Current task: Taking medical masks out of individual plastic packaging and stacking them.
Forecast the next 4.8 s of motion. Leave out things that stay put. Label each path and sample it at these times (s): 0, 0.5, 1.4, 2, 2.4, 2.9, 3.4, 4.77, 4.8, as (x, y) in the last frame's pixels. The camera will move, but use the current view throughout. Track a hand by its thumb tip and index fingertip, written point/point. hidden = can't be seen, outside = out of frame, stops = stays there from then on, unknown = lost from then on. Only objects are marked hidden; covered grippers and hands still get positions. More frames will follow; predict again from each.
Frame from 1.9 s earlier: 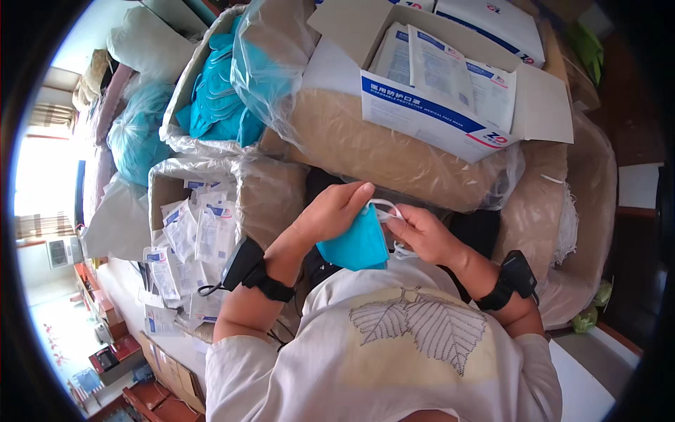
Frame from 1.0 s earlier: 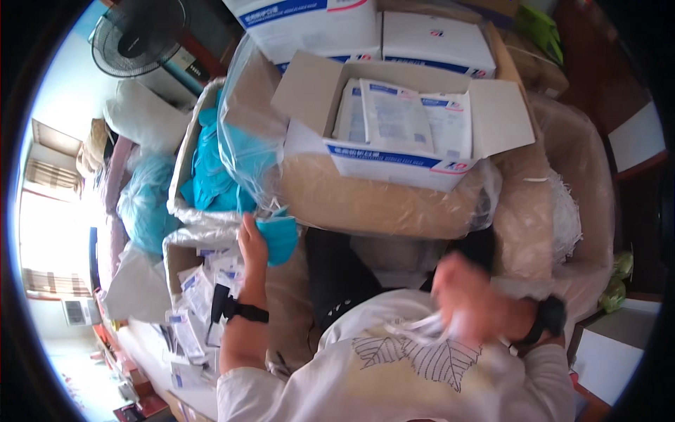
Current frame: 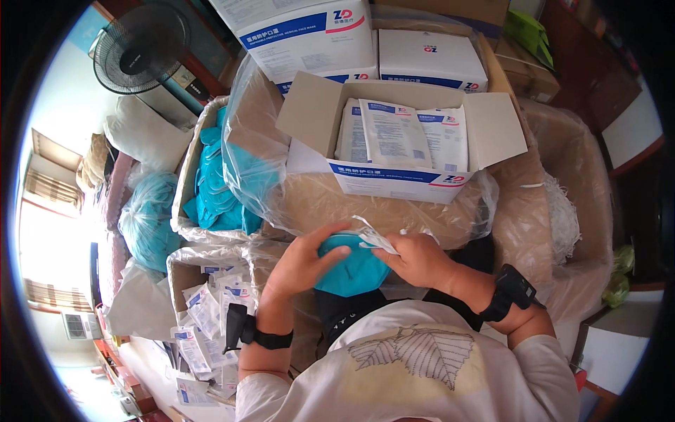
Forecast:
teal folded mask: (351, 268) (366, 316) (357, 266) (197, 191) hidden hidden hidden hidden hidden
white elastic mask straps: (376, 238) (363, 266) (386, 288) (526, 221) (601, 175) hidden hidden hidden hidden
white and blue mask packet: (395, 135) (395, 135) (395, 135) (395, 135) (395, 135) (395, 135) (395, 135) (376, 132) (375, 132)
left hand: (343, 244)/(350, 237) (378, 282)/(379, 268) (345, 225)/(344, 230) (174, 207)/(185, 211) (220, 195)/(210, 190) (253, 200)/(220, 189) (253, 179)/(242, 167) (352, 179)/(344, 153) (353, 179)/(344, 153)
right hand: (378, 253)/(389, 251) (365, 296)/(368, 288) (400, 323)/(404, 314) (539, 215)/(524, 228) (593, 175)/(594, 176) (565, 213)/(565, 217) (579, 228)/(579, 229) (393, 125)/(393, 129) (394, 124)/(393, 128)

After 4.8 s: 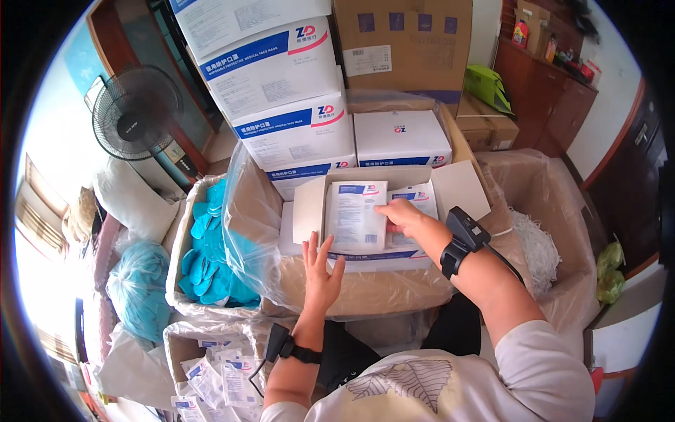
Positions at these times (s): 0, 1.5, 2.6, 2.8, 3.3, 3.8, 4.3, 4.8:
white and blue mask packet: (356, 215) (385, 368) (356, 329) (354, 328) (351, 333) (352, 345) (357, 334) (231, 398)
teal folded mask: hidden hidden (368, 325) (365, 322) (365, 333) (367, 345) (384, 276) (426, 246)
white elastic mask straps: hidden hidden hidden hidden hidden hidden (357, 308) (420, 265)
left hand: (342, 260)/(332, 238) (397, 341)/(394, 344) (320, 299)/(325, 300) (314, 305)/(321, 304) (328, 311)/(332, 310) (334, 313)/(340, 311) (306, 306)/(316, 311) (192, 382)/(181, 384)
right hand: (372, 206)/(371, 209) (406, 346)/(419, 337) (388, 334)/(385, 326) (381, 331)/(376, 323) (380, 342)/(380, 329) (383, 359)/(380, 350) (430, 264)/(415, 265) (470, 231)/(448, 225)

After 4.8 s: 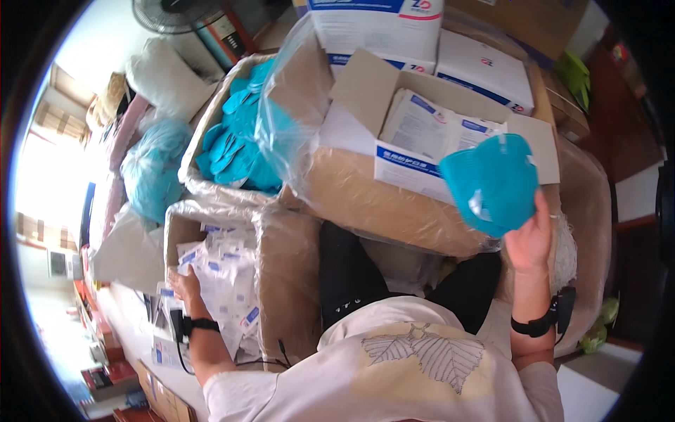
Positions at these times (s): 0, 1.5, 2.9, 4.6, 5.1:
teal folded mask: (491, 185) (425, 257) (329, 259) (368, 304) (363, 304)
white elastic mask straps: (478, 203) (451, 218) (400, 248) (413, 265) (416, 274)
left hand: (184, 267)/(172, 267) (420, 252)/(419, 239) (359, 207)/(352, 213) (422, 270)/(419, 276) (418, 283)/(414, 280)
right hand: (541, 192)/(521, 174) (433, 288)/(425, 285) (449, 261)/(446, 272) (433, 266)/(422, 280) (423, 276)/(418, 292)

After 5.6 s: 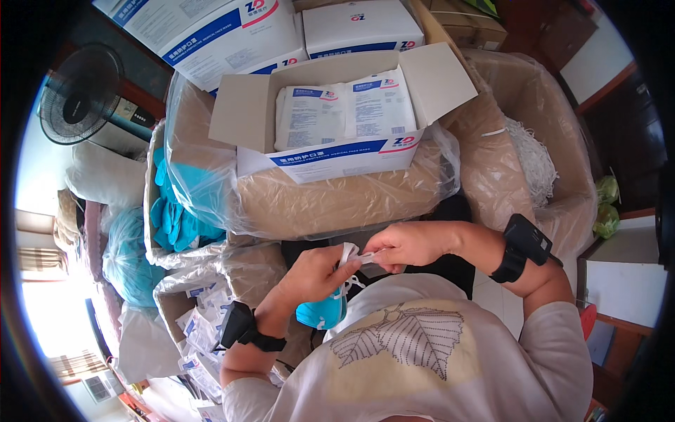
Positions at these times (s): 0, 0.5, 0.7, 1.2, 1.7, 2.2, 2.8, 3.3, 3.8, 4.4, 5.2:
teal folded mask: (322, 310) (327, 300) (345, 307) (325, 316) (303, 336) (266, 292) (251, 251) (226, 256) (346, 312) (330, 322) (270, 295)
white elastic mask straps: (352, 257) (341, 238) (353, 247) (356, 274) (348, 300) (255, 267) (295, 267) (305, 263) (357, 248) (351, 270) (261, 266)
left hand: (357, 263)/(349, 264) (348, 249)/(340, 244) (363, 247)/(366, 244) (368, 268)/(358, 282) (343, 313)/(330, 313) (219, 221)/(234, 237) (200, 172)/(215, 197) (188, 205)/(200, 213) (377, 268)/(383, 255) (364, 279)/(364, 291) (220, 237)/(245, 240)
right hand: (374, 259)/(371, 264) (372, 247)/(371, 246) (369, 250)/(368, 245) (367, 276)/(372, 278) (398, 304)/(405, 299) (406, 213)/(409, 229) (342, 249)/(331, 289) (365, 263)/(368, 276) (365, 257)/(367, 256) (375, 281)/(382, 282) (408, 240)/(403, 249)

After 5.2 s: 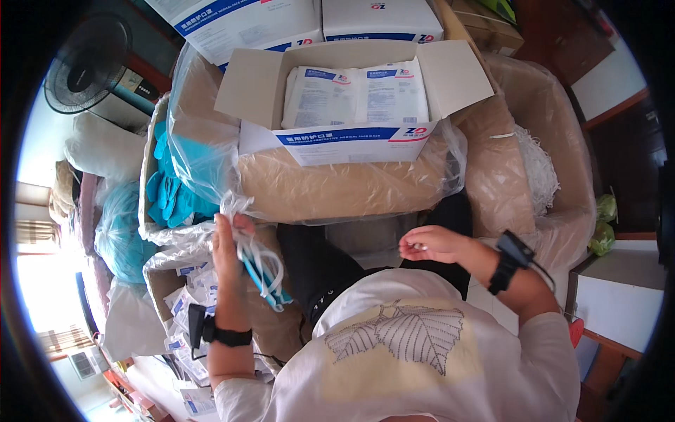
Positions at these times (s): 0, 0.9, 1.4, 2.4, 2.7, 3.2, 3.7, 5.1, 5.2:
teal folded mask: (264, 279) (325, 237) (358, 221) (363, 255) (361, 258) (353, 281) (338, 236) (272, 254) (272, 253)
white elastic mask straps: (256, 248) (312, 202) (337, 202) (371, 204) (372, 197) (361, 223) (361, 227) (317, 221) (318, 221)
left hand: (216, 215)/(241, 220) (270, 191)/(281, 178) (294, 223)/(305, 223) (343, 218)/(351, 226) (338, 215)/(355, 218) (333, 218)/(351, 227) (341, 190)/(342, 201) (248, 194)/(276, 224) (248, 195)/(276, 225)
right hand: (408, 234)/(402, 243) (335, 226)/(327, 230) (370, 193)/(363, 197) (379, 198)/(365, 222) (375, 217)/(355, 226) (350, 270)/(356, 264) (348, 285)/(366, 281) (298, 237)/(308, 223) (299, 241)/(308, 224)

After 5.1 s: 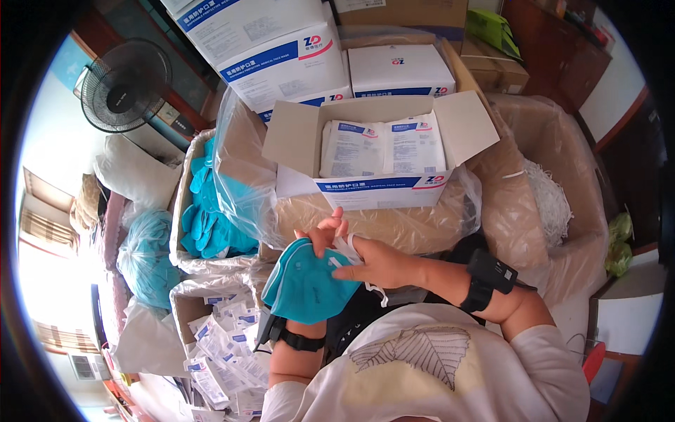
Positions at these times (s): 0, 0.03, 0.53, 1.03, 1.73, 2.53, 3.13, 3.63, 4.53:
teal folded mask: (312, 282) (313, 281) (337, 267) (362, 277) (343, 268) hidden hidden hidden hidden
white elastic mask straps: (352, 256) (353, 256) (366, 247) (406, 274) (333, 281) (467, 226) hidden hidden hidden
left hand: (296, 229)/(318, 256) (296, 230)/(319, 257) (303, 259)/(316, 223) (345, 237)/(346, 242) (327, 235)/(326, 245) (250, 236)/(242, 227) (216, 231)/(209, 228) (365, 192)/(364, 174) (386, 187)/(382, 172)
right hand: (336, 268)/(343, 258) (337, 271)/(343, 259) (361, 264)/(368, 246) (392, 272)/(385, 270) (345, 310)/(360, 304) (486, 218)/(479, 230) (558, 143)/(560, 147) (409, 152)/(427, 146) (410, 141)/(418, 139)

